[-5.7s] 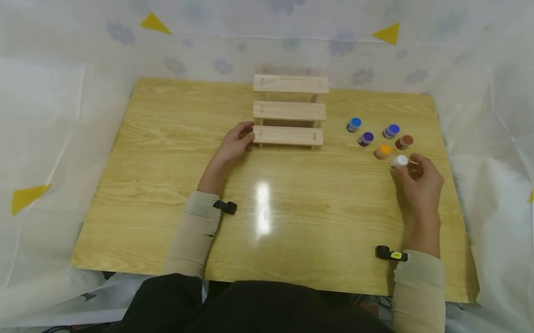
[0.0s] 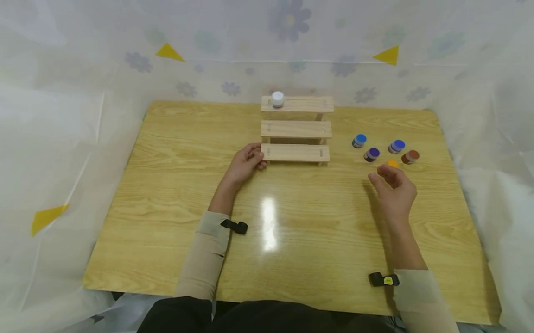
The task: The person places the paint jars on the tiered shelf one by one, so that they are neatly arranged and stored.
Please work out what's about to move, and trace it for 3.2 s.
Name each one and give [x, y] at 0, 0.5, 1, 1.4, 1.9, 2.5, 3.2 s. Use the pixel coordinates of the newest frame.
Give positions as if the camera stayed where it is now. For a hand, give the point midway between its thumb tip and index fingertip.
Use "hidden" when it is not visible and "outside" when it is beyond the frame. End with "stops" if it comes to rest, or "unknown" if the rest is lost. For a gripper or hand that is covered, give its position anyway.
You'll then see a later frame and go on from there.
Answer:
orange paint jar: [391, 166] [391, 166] [391, 166] [389, 168] [370, 167] [346, 157] [324, 127]
right hand: [378, 170] [399, 168] [393, 163] [391, 164] [372, 166] [348, 156] [327, 126]

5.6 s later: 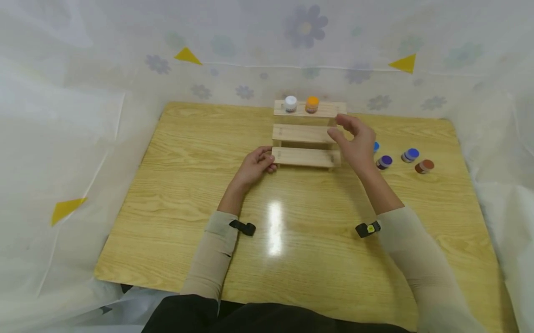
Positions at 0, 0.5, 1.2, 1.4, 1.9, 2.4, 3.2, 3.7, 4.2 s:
purple paint jar: [384, 162] [384, 162] [384, 162] [384, 162] [386, 162] [382, 163] [360, 157] [347, 134] [334, 109]

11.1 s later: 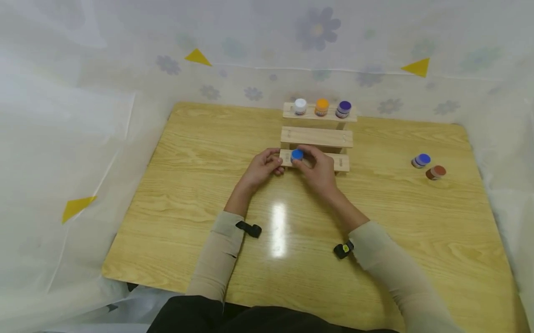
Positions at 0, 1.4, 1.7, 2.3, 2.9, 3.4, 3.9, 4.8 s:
brown paint jar: [436, 173] [436, 173] [436, 173] [436, 173] [436, 173] [436, 173] [438, 173] [424, 181]
right hand: [298, 154] [352, 162] [373, 163] [425, 171] [454, 173] [446, 171] [441, 170] [430, 179]

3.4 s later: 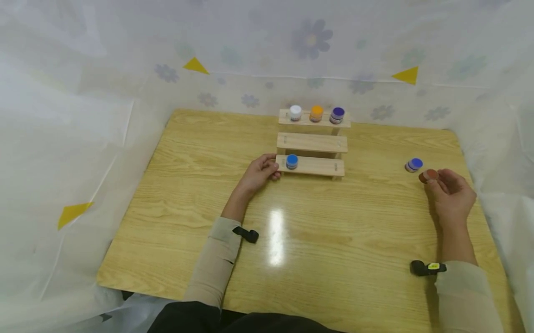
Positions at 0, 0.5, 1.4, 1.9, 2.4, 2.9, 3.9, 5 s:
brown paint jar: [429, 176] [430, 176] [417, 184] [380, 180] [360, 176] [338, 170] [314, 163] [313, 164]
right hand: [438, 175] [433, 174] [422, 182] [386, 179] [364, 175] [342, 170] [316, 161] [343, 162]

